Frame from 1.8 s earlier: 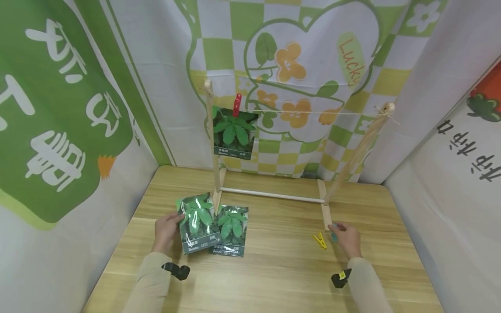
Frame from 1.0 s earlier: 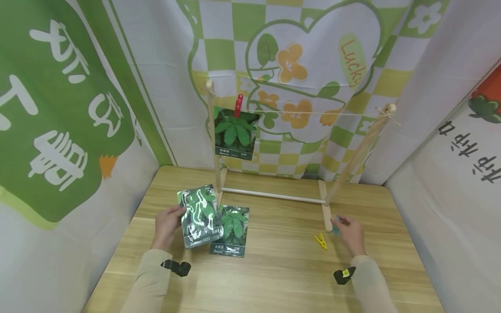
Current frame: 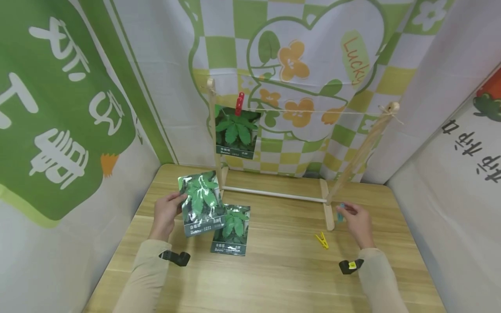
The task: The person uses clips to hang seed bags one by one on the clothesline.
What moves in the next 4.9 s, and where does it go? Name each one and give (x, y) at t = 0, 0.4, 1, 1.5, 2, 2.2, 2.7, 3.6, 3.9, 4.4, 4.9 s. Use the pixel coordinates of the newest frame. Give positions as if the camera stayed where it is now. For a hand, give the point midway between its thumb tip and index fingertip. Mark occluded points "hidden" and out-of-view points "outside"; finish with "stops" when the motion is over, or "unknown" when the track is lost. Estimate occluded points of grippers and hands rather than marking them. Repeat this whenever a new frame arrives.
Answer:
green seed bag: (202, 203) (202, 200) (203, 193) (205, 189) (208, 186) (209, 185) (211, 182) (225, 178) (231, 175) (244, 171) (254, 170)
blue clip: (341, 214) (343, 209) (343, 199) (341, 194) (340, 189) (338, 187) (335, 181) (323, 169) (320, 163) (317, 156) (315, 146)
left hand: (180, 193) (180, 189) (181, 182) (183, 178) (186, 174) (186, 173) (189, 171) (202, 166) (209, 164) (221, 161) (230, 159)
right hand: (331, 202) (334, 197) (333, 189) (332, 185) (331, 179) (330, 177) (327, 171) (315, 161) (312, 157) (309, 150) (306, 141)

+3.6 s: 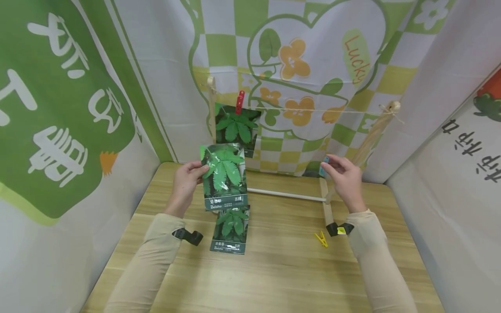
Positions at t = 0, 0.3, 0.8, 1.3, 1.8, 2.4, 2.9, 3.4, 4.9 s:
green seed bag: (225, 177) (231, 174) (244, 170) (254, 168) (258, 165) (264, 160) (268, 156) (275, 147) (281, 144)
blue clip: (323, 168) (320, 163) (317, 155) (315, 145) (313, 136) (302, 116) (296, 105) (289, 102) (288, 111)
left hand: (202, 165) (208, 162) (220, 160) (230, 158) (235, 154) (241, 148) (246, 144) (252, 137) (259, 133)
right hand: (316, 160) (313, 156) (309, 149) (307, 140) (305, 132) (295, 111) (290, 95) (281, 92) (282, 101)

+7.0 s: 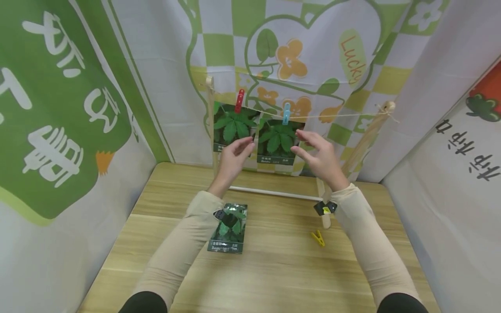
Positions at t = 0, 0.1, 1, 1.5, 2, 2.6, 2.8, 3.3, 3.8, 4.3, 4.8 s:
left hand: (247, 141) (246, 143) (240, 158) (238, 164) (236, 172) (232, 181) (231, 183) (229, 191) (229, 197) (224, 203) (222, 209)
right hand: (287, 141) (287, 144) (291, 161) (294, 170) (297, 180) (300, 191) (300, 195) (299, 203) (300, 211) (301, 220) (304, 224)

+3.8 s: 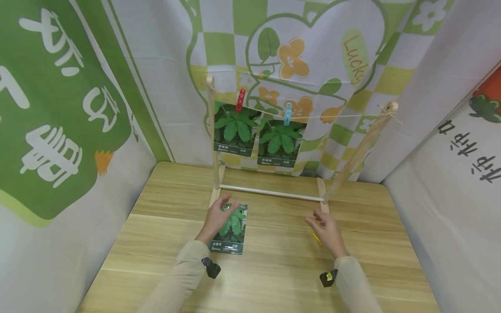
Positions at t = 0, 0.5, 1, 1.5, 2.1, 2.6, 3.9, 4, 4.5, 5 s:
yellow clip: (317, 238) (317, 238) (317, 238) (317, 236) (318, 234) (317, 232) (316, 232) (317, 231) (317, 227) (317, 218)
left hand: (229, 197) (225, 204) (222, 209) (221, 213) (225, 216) (227, 217) (218, 220) (219, 220) (222, 216) (221, 211)
right hand: (301, 212) (301, 220) (304, 225) (305, 228) (306, 229) (304, 230) (303, 229) (303, 229) (304, 222) (306, 214)

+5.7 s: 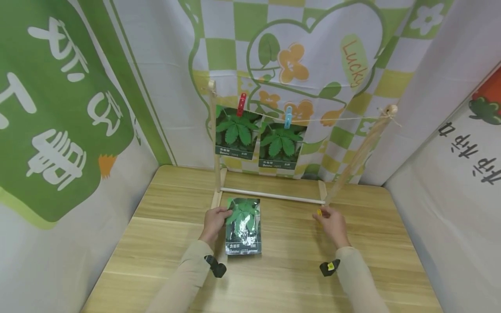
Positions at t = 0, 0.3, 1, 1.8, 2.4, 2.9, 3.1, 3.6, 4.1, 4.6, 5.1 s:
green seed bag: (243, 226) (246, 224) (248, 218) (254, 212) (258, 208) (262, 202) (265, 200) (273, 193) (281, 188) (288, 184) (294, 176)
yellow clip: (319, 213) (320, 210) (323, 202) (326, 190) (327, 181) (329, 176) (329, 173) (330, 165) (333, 155) (337, 142) (339, 130)
left hand: (225, 209) (226, 208) (229, 203) (234, 197) (237, 191) (241, 186) (244, 185) (251, 178) (258, 174) (266, 170) (271, 162)
right hand: (309, 209) (309, 206) (312, 198) (316, 186) (317, 177) (319, 172) (320, 169) (321, 161) (324, 151) (328, 139) (332, 126)

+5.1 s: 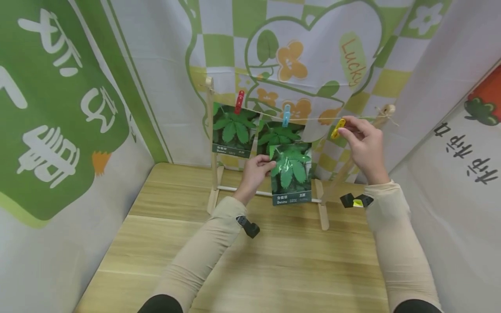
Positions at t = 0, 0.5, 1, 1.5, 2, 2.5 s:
green seed bag: (291, 175) (299, 172) (306, 168) (316, 163) (321, 158) hidden
yellow clip: (337, 130) (335, 112) (332, 110) (328, 119) (327, 122) hidden
left hand: (268, 161) (275, 157) (283, 153) (292, 148) (298, 145) unknown
right hand: (330, 125) (330, 107) (326, 103) (322, 111) (321, 114) unknown

